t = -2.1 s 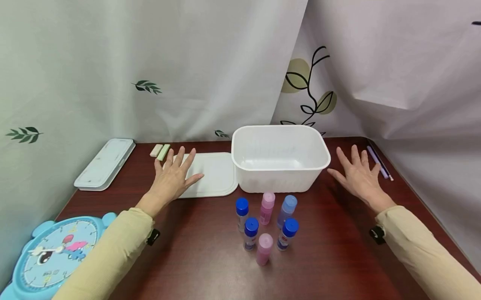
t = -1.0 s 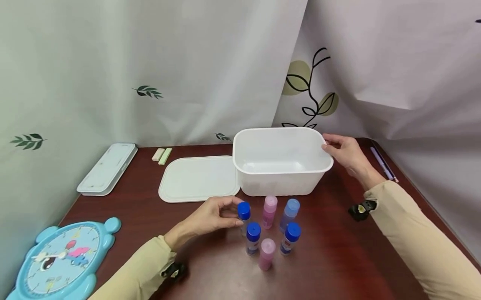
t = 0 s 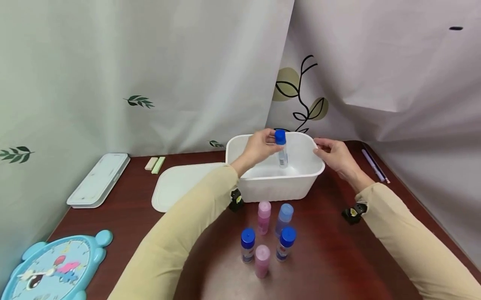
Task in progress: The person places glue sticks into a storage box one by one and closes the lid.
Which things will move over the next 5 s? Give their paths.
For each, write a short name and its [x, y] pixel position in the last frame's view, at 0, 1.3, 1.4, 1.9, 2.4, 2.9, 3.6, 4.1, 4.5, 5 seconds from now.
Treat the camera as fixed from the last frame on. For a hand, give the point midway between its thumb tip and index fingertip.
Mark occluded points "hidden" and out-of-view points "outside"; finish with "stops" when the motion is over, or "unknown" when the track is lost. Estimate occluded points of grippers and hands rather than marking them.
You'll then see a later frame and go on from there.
clear glue stick with dark blue cap: [282, 148] [293, 159] stops
clear glue stick with dark blue cap: [248, 245] [248, 245] [248, 245] [248, 245] [238, 217] [280, 149] [301, 168] stops
left hand: [279, 142] [291, 152] [288, 148] [245, 232] [236, 207] [276, 141] [300, 167] [295, 165] [266, 191] [262, 205]

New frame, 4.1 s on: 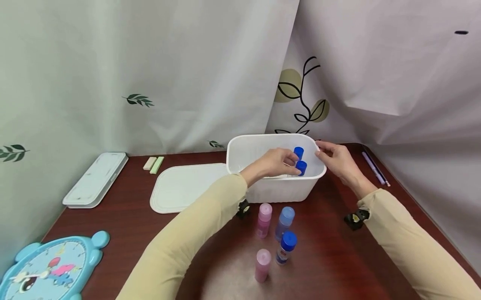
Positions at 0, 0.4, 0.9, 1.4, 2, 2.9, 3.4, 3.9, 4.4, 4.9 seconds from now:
pink glue stick: [264, 220] [264, 220] [261, 214] [269, 141] [275, 159] stops
pink glue stick: [262, 265] [262, 265] [262, 265] [262, 265] [262, 265] [262, 265] [263, 265] [259, 255] [268, 145] [279, 163]
left hand: [296, 167] [267, 194] [263, 207] [267, 132] [274, 152] [268, 171] [261, 258] [257, 247] [263, 139] [278, 161]

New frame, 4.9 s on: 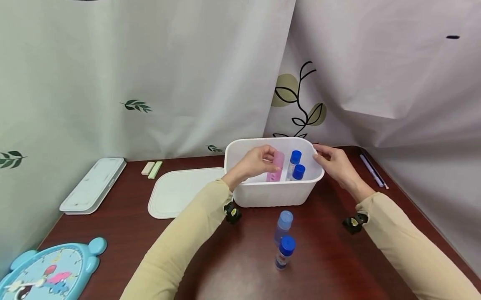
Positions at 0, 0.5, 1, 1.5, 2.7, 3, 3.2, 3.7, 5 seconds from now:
light blue glue stick: [283, 227] [283, 227] [283, 227] [283, 227] [254, 157] [255, 163] [253, 166] [249, 166] [249, 166]
clear glue stick with dark blue cap: [284, 253] [284, 253] [284, 253] [284, 253] [284, 253] [284, 253] [284, 253] [284, 253] [253, 149]
left hand: [276, 164] [276, 174] [267, 171] [288, 226] [255, 148] [256, 155] [256, 158] [255, 153] [251, 135]

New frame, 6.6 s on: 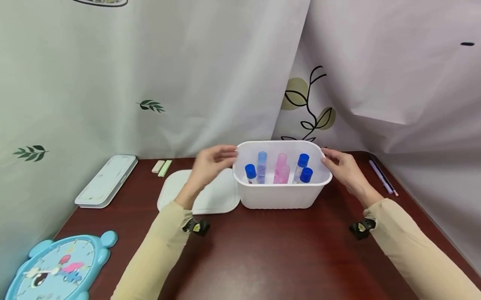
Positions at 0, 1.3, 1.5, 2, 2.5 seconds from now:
white storage box lid: [199, 192] [199, 190] [197, 189] [179, 169] hidden
left hand: [232, 156] [152, 190] [152, 185] [125, 166] unknown

